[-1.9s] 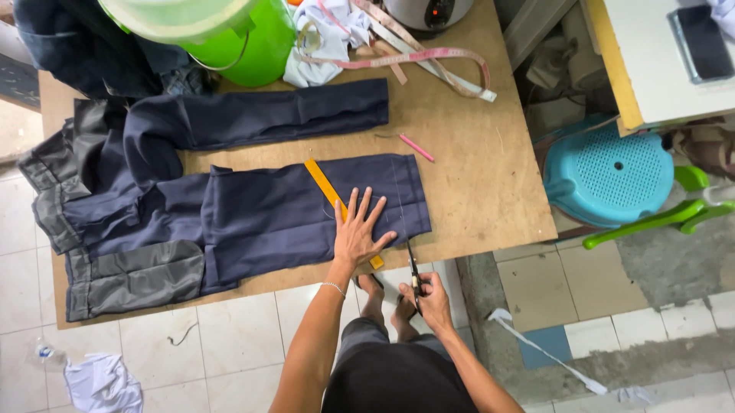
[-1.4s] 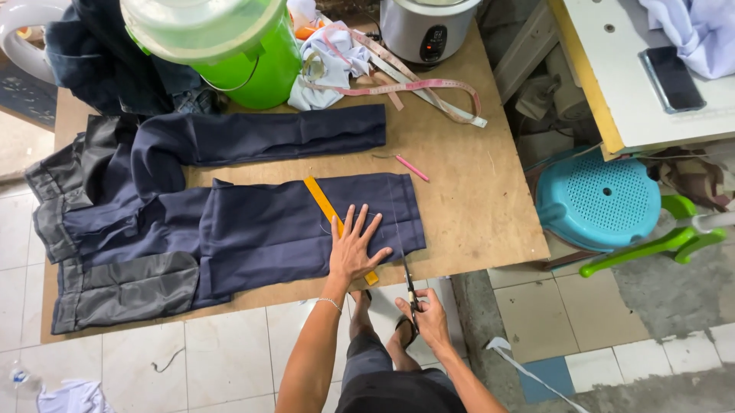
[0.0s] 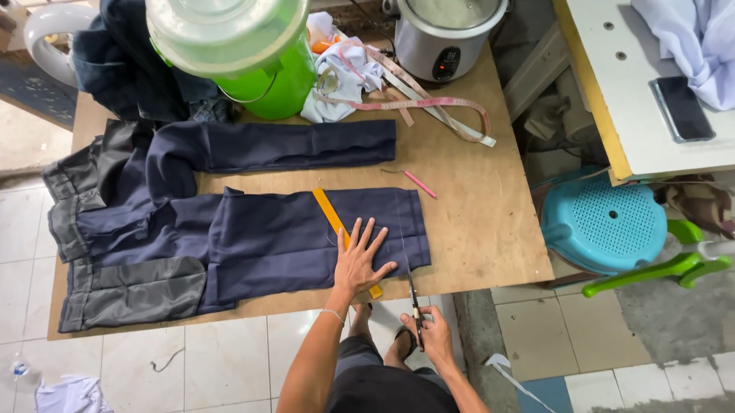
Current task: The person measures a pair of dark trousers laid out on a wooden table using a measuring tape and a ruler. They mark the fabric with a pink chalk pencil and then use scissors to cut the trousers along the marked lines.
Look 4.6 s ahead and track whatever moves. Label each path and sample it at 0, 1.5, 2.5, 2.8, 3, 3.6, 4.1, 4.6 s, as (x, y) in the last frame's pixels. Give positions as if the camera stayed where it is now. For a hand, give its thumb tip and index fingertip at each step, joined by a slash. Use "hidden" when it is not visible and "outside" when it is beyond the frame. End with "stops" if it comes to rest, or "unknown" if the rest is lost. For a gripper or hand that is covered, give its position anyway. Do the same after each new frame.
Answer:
dark navy trousers: (207, 229) (207, 229) (207, 229) (207, 229) (207, 229) (207, 229) (191, 230) (201, 213)
black-handled scissors: (415, 304) (413, 282) (402, 242) (400, 234) (399, 225) (397, 212) (464, 209) (459, 199)
orange ruler: (340, 231) (340, 231) (340, 231) (340, 231) (340, 231) (340, 231) (253, 244) (187, 303)
left hand: (396, 263)/(386, 227) (399, 266)/(379, 221) (395, 268)/(380, 222) (396, 268)/(379, 222) (396, 268)/(379, 222) (398, 269)/(378, 223) (327, 249)/(299, 215) (351, 148)/(349, 135)
right hand: (403, 313)/(415, 317) (399, 295)/(414, 301) (393, 267)/(406, 266) (389, 256)/(403, 258) (386, 245)/(403, 250) (388, 234)/(401, 235) (450, 234)/(473, 228) (404, 247)/(413, 225)

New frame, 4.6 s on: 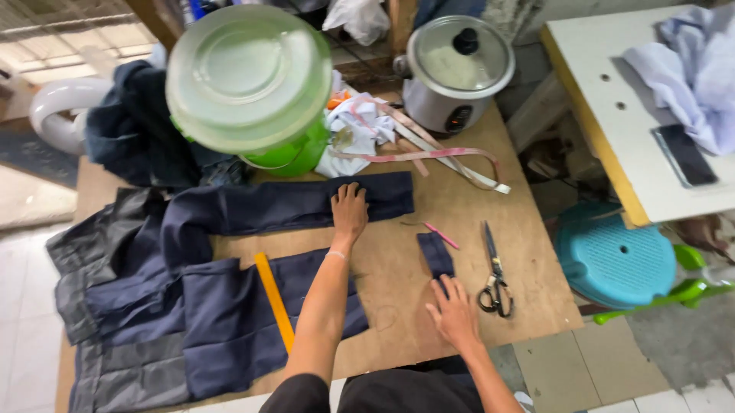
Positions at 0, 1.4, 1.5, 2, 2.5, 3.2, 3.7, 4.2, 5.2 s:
dark navy trousers: (212, 281) (232, 287) (223, 289) (223, 309) (230, 307) stops
black-handled scissors: (495, 275) (495, 275) (495, 275) (495, 275) (495, 275) (495, 275) (495, 275) (495, 275) (484, 325)
navy fabric strip: (438, 259) (460, 264) (460, 264) (459, 260) (459, 265) (408, 264) (408, 266) (409, 260) (409, 260)
left hand: (364, 205)/(362, 194) (296, 320)/(277, 303) (290, 331)/(263, 316) (411, 304)/(408, 250) (452, 244)/(448, 230) (395, 232)/(391, 214) (397, 233)/(388, 213) (392, 256)/(383, 234) (393, 302)/(380, 288)
right hand: (428, 304)/(434, 280) (422, 298)/(414, 294) (423, 300)/(410, 296) (464, 279)/(483, 274) (457, 287)/(476, 277) (415, 292)/(426, 290) (424, 293)/(429, 295) (457, 287)/(463, 289) (470, 340)/(486, 326)

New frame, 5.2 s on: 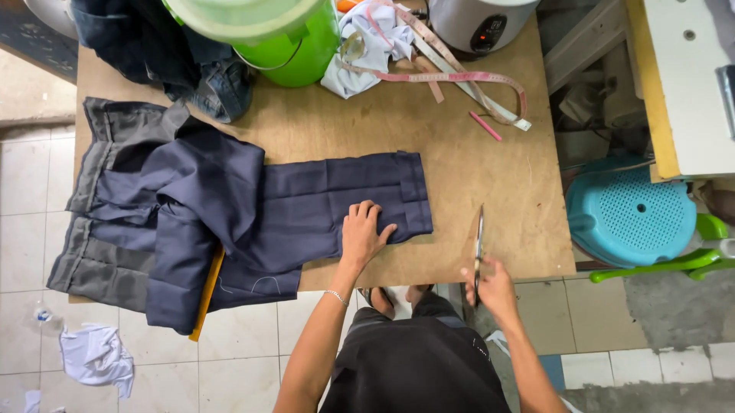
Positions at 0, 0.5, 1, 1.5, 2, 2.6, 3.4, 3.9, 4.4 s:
black-handled scissors: (478, 258) (416, 282) (416, 280) (414, 278) (410, 257) (406, 238) (404, 208) (401, 193) (405, 192)
right hand: (462, 274)/(481, 264) (405, 296)/(420, 295) (403, 295)/(420, 294) (402, 293)/(417, 290) (397, 271)/(414, 274) (394, 254)/(411, 257) (394, 229)/(407, 228) (390, 211)/(405, 212) (395, 210)/(406, 205)

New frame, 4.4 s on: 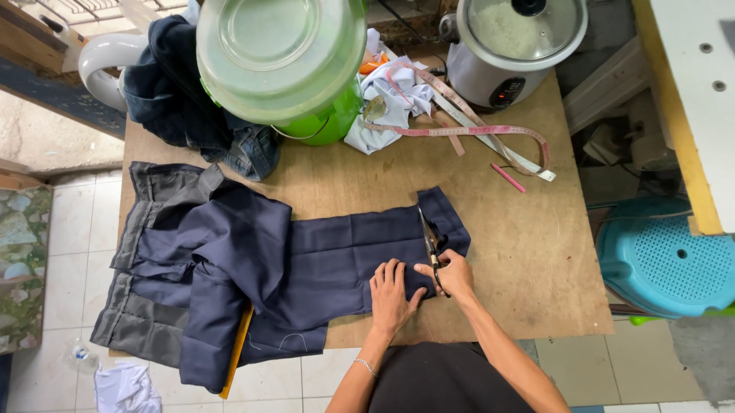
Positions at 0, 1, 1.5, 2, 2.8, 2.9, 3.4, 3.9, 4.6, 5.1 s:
dark navy trousers: (262, 270) (262, 270) (262, 270) (262, 270) (262, 270) (262, 270) (262, 270) (267, 252) (276, 244) (303, 244)
black-handled scissors: (433, 255) (515, 320) (429, 271) (429, 264) (473, 258) (494, 257) (526, 232) (519, 220) stops
orange ruler: (238, 350) (238, 350) (238, 350) (238, 350) (238, 350) (238, 350) (238, 350) (238, 350) (319, 292) (435, 280)
left hand: (423, 292)/(404, 266) (444, 273)/(442, 259) (416, 250)/(406, 218) (417, 248)/(407, 216) (448, 219)/(425, 188) (470, 224)/(442, 191) (533, 313)/(527, 313) (395, 276)/(377, 253) (319, 263)/(303, 258) (271, 256)/(251, 242)
right hand: (423, 269)/(433, 262) (496, 333)/(513, 329) (413, 278)/(433, 281) (413, 275)/(431, 274) (456, 266)/(472, 268) (479, 262)/(494, 264) (515, 250)/(536, 239) (421, 270)/(417, 254) (335, 301)/(333, 279) (450, 302)/(447, 268)

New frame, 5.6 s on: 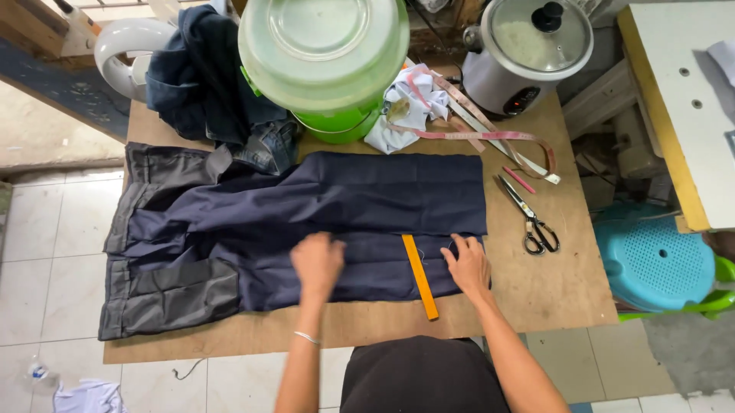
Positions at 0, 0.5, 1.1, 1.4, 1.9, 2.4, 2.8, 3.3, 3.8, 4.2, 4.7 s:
dark navy trousers: (293, 235) (293, 235) (293, 235) (305, 239) stops
orange ruler: (420, 276) (495, 250) (518, 247) (526, 262) stops
pink measuring tape: (482, 135) (482, 135) (482, 135) (482, 135) (482, 135) (482, 135) (482, 135) (482, 135) (482, 135) (478, 140) (471, 188)
left hand: (342, 246)/(328, 241) (413, 264)/(411, 240) (488, 280)/(485, 262) (426, 193)/(413, 165) (362, 255)/(340, 231) (332, 268)/(313, 247) (329, 280)/(311, 260) (265, 287)/(238, 273) (388, 294)/(375, 273) (484, 311)/(477, 297) (467, 228)/(471, 223)
right hand: (442, 253)/(450, 241) (477, 282)/(483, 259) (514, 273)/(505, 262) (459, 314)/(459, 297) (453, 289)/(459, 258) (382, 296)/(383, 261) (440, 290)/(441, 261) (462, 303)/(467, 273) (509, 225)/(511, 215) (485, 153)/(486, 142) (492, 206)/(487, 191)

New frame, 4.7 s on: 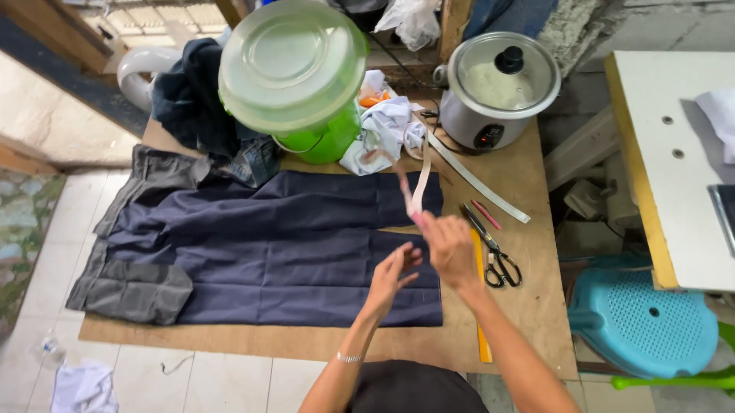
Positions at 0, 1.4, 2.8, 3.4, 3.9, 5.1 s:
pink measuring tape: (416, 212) (415, 300) (427, 301) stops
left hand: (401, 251)/(413, 247) (420, 288)/(425, 288) (427, 272)/(425, 243) (429, 297)/(426, 243) (432, 289)/(424, 245) (426, 304)/(429, 262)
right hand: (424, 231)/(421, 215) (429, 316)/(422, 317) (431, 303)/(423, 312) (428, 324)/(431, 334) (426, 326)/(430, 337) (487, 220)/(491, 218)

